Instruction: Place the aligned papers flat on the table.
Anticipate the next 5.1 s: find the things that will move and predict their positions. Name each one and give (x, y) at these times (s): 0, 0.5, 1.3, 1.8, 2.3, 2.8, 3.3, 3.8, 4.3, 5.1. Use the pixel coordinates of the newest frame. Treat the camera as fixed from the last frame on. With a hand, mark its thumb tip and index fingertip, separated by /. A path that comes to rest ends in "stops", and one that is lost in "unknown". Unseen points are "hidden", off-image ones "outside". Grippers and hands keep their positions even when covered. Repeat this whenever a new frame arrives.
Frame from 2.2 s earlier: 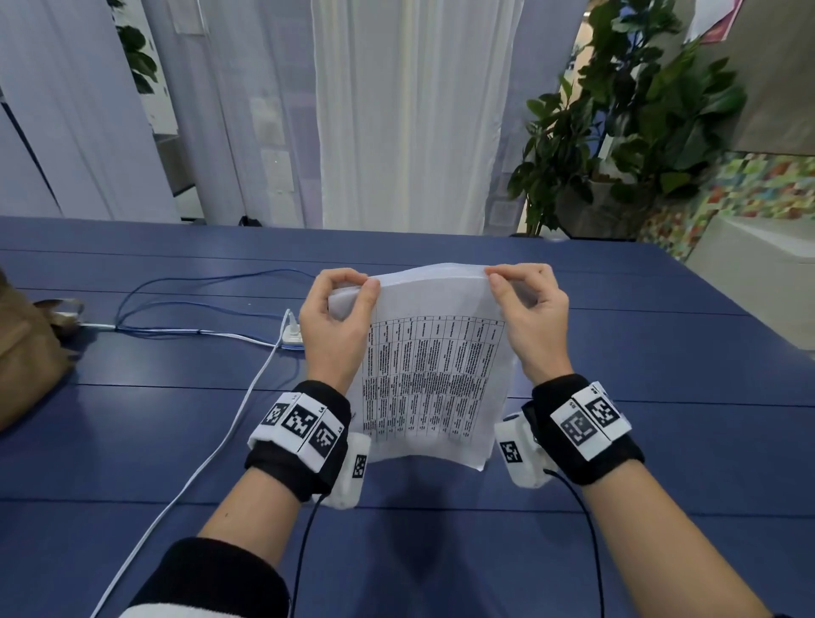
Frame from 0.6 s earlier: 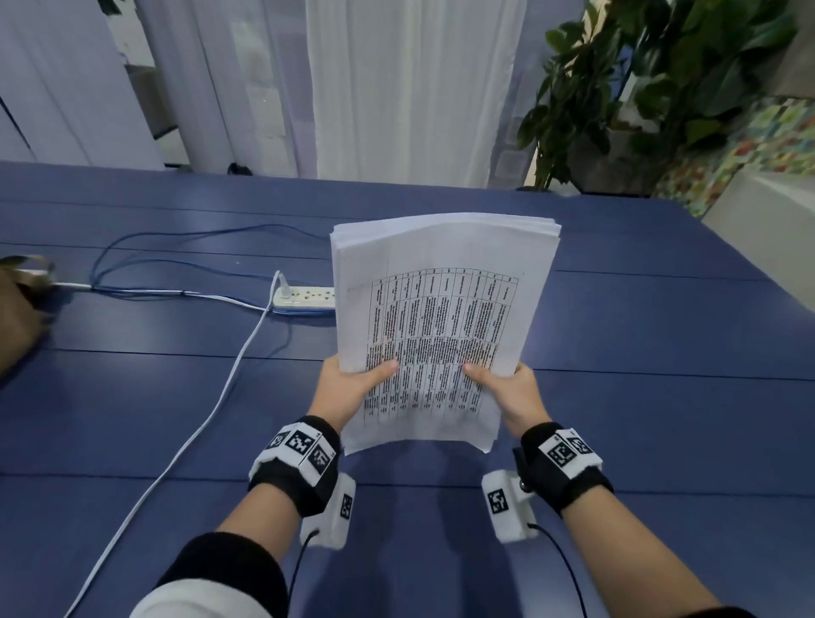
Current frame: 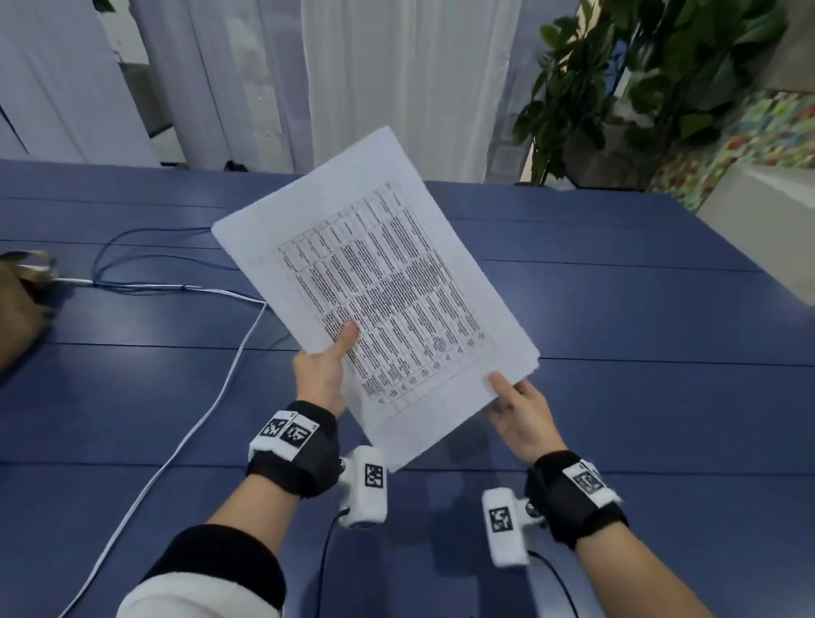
stack of printed white papers: (379, 293) (443, 359) (432, 375) (433, 375) (433, 375) (428, 374) (429, 373) (431, 372) (424, 371) (424, 372)
left hand: (355, 326)/(345, 323) (323, 371)/(318, 351) (337, 338)/(323, 328) (319, 312)/(315, 319) (323, 318)/(318, 322) (343, 360)/(323, 334) (339, 353)/(324, 335) (337, 351)/(326, 335) (330, 348)/(311, 322) (342, 356)/(332, 336)
right hand: (483, 377)/(483, 369) (529, 375)/(530, 356) (529, 350)/(544, 337) (566, 319)/(571, 333) (569, 339)/(569, 344) (564, 348)/(555, 349) (532, 353)/(542, 332) (531, 364)/(534, 347) (532, 343)/(529, 321) (507, 363)/(514, 343)

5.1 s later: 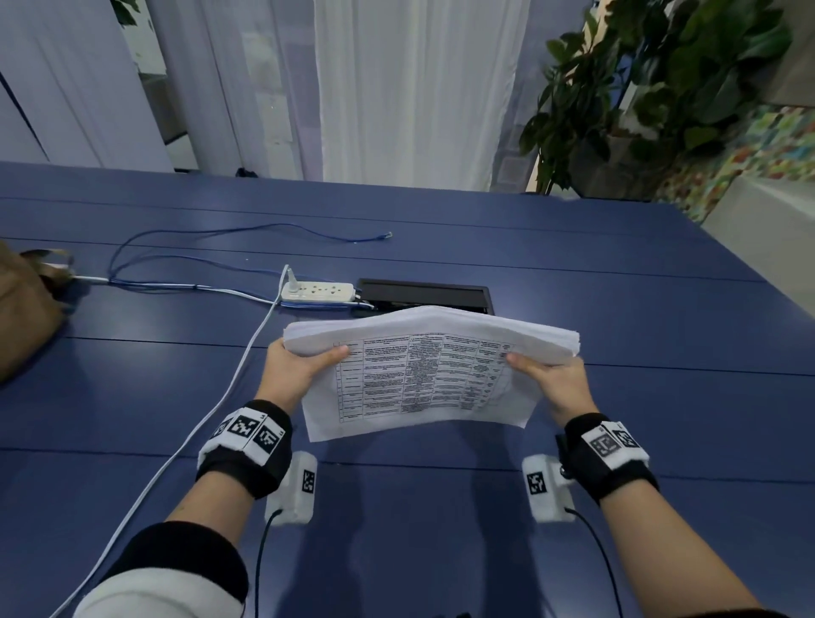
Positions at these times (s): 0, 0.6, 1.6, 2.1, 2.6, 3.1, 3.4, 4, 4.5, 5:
stack of printed white papers: (425, 370) (430, 380) (427, 374) (430, 377) (426, 381) (425, 377) (426, 368) (422, 360) (411, 367) (411, 429)
left hand: (347, 352)/(337, 333) (343, 336)/(320, 303) (348, 353)/(333, 324) (347, 355)/(336, 336) (347, 359)/(342, 343) (355, 366)/(347, 341) (352, 355)/(345, 334) (350, 401)/(346, 375) (347, 406)/(343, 388) (353, 455)/(353, 444)
right hand: (506, 362)/(513, 343) (537, 361)/(535, 337) (513, 357)/(524, 342) (561, 320)/(555, 344) (575, 306)/(555, 343) (505, 379)/(513, 353) (502, 366)/(511, 346) (488, 384)/(496, 366) (483, 401)/(490, 391) (498, 449)/(497, 450)

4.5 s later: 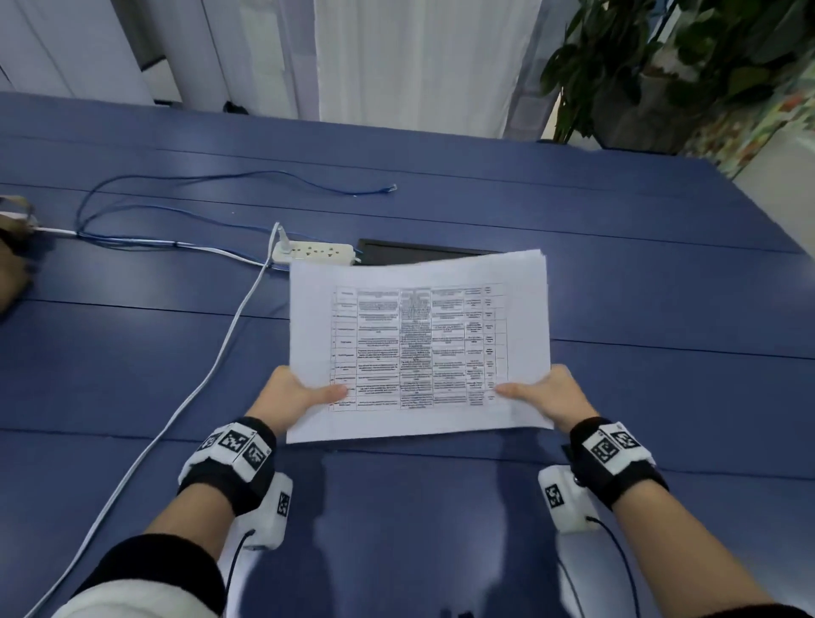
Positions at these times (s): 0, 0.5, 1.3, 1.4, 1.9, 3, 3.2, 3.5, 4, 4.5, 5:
stack of printed white papers: (418, 348) (415, 414) (428, 382) (432, 394) (473, 331) (444, 346) (446, 342) (450, 343) (443, 346) (443, 333) (446, 353)
left hand: (346, 390)/(342, 369) (352, 443)/(353, 427) (372, 418)/(370, 406) (345, 416)/(342, 402) (360, 389)/(368, 355) (397, 255)/(330, 183) (375, 219)/(358, 199) (343, 208)/(341, 203) (299, 200)/(338, 194) (402, 271)/(378, 234) (408, 298)/(399, 234)
right hand: (496, 388)/(505, 377) (509, 439)/(508, 438) (462, 415)/(464, 389) (476, 428)/(474, 401) (526, 366)/(535, 332) (554, 247)/(586, 225) (573, 227)/(583, 224) (597, 222)/(591, 231) (552, 252)/(576, 226) (519, 267)/(538, 233) (510, 295)/(527, 267)

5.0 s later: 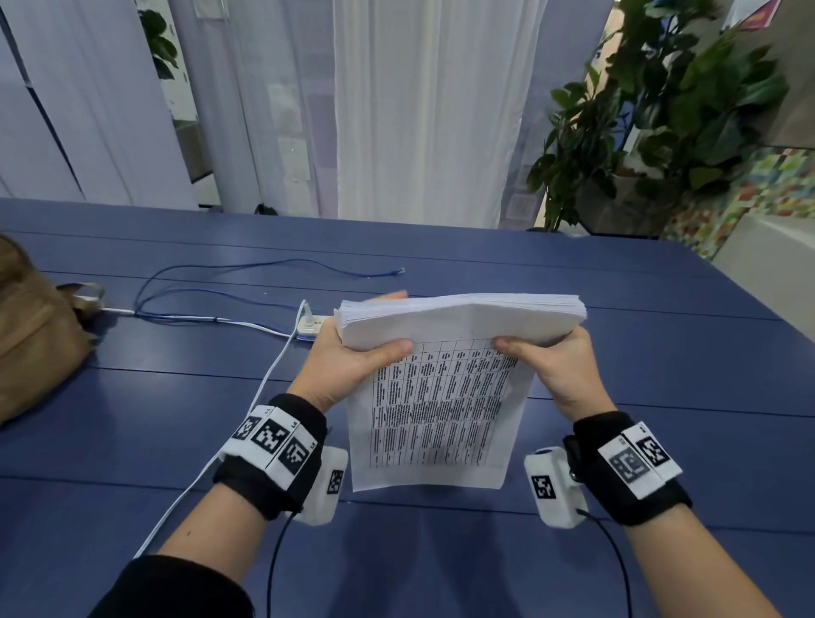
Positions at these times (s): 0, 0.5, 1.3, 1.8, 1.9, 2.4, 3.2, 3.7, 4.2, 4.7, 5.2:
stack of printed white papers: (443, 392) (445, 397) (438, 397) (444, 383) (445, 382) (452, 368) (452, 363) (447, 363) (450, 366) (455, 372) (452, 381)
left hand: (412, 348)/(405, 301) (414, 335)/(411, 313) (400, 326)/(398, 315) (408, 332)/(403, 312) (414, 324)/(402, 290) (404, 278)/(404, 270) (420, 306)/(380, 256) (401, 279)/(387, 267) (396, 282)/(354, 253) (380, 306)/(382, 269) (372, 308)/(379, 291)
right hand: (493, 347)/(504, 325) (512, 309)/(529, 253) (507, 306)/(515, 307) (510, 305)/(525, 293) (508, 323)/(511, 304) (501, 317)/(512, 298) (506, 324)/(511, 299) (498, 326)/(512, 304) (515, 331)/(512, 302) (521, 347)/(515, 317) (504, 341)/(510, 317)

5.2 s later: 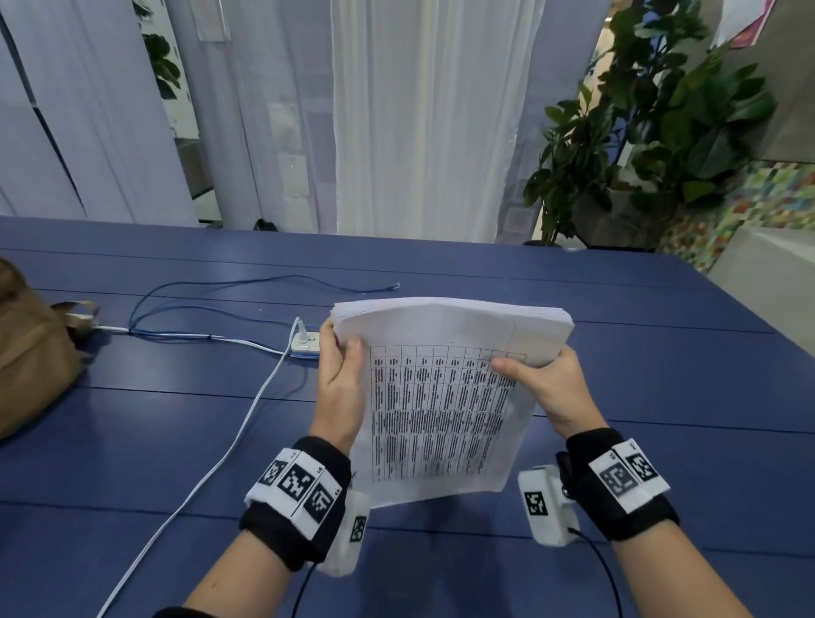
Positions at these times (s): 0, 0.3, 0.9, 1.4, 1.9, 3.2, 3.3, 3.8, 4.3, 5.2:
stack of printed white papers: (439, 404) (440, 406) (440, 408) (436, 401) (433, 459) (439, 477) (438, 478) (440, 481) (440, 478) (444, 467)
left hand: (358, 330)/(365, 313) (349, 320)/(368, 328) (352, 317)/(350, 296) (374, 394)/(367, 389) (381, 428)/(369, 435) (381, 547)/(376, 521) (382, 550)/(377, 523) outside/(371, 574) outside/(363, 571) (358, 534)/(377, 535)
right hand: (491, 363)/(499, 337) (494, 366)/(501, 343) (497, 365)/(503, 342) (466, 419)/(473, 397) (455, 448)/(491, 448) (510, 541)/(526, 538) (508, 541)/(529, 533) outside/(532, 577) outside/(537, 594) (541, 558)/(541, 565)

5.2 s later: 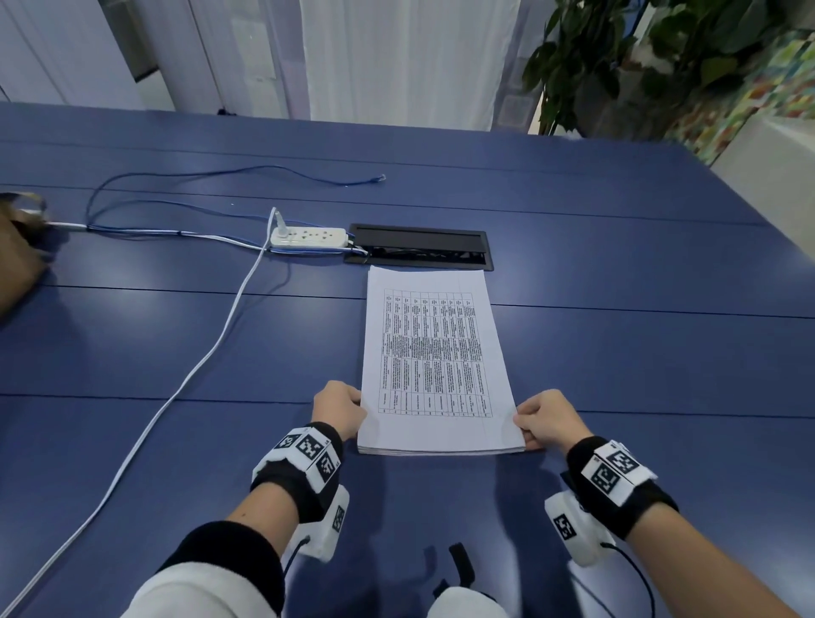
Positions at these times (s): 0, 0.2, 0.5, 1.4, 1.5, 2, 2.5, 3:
left hand: (353, 410)/(371, 411) (360, 398)/(374, 399) (367, 399)/(377, 406) (375, 366)/(372, 398) (372, 366)/(370, 402) (373, 364)/(381, 407) (364, 367)/(370, 409) (363, 371)/(366, 410)
right hand: (522, 424)/(523, 429) (524, 412)/(523, 417) (520, 409)/(521, 412) (522, 407)/(521, 405) (524, 406)/(524, 407) (527, 417)/(528, 419) (530, 423)/(534, 415) (533, 423)/(535, 419)

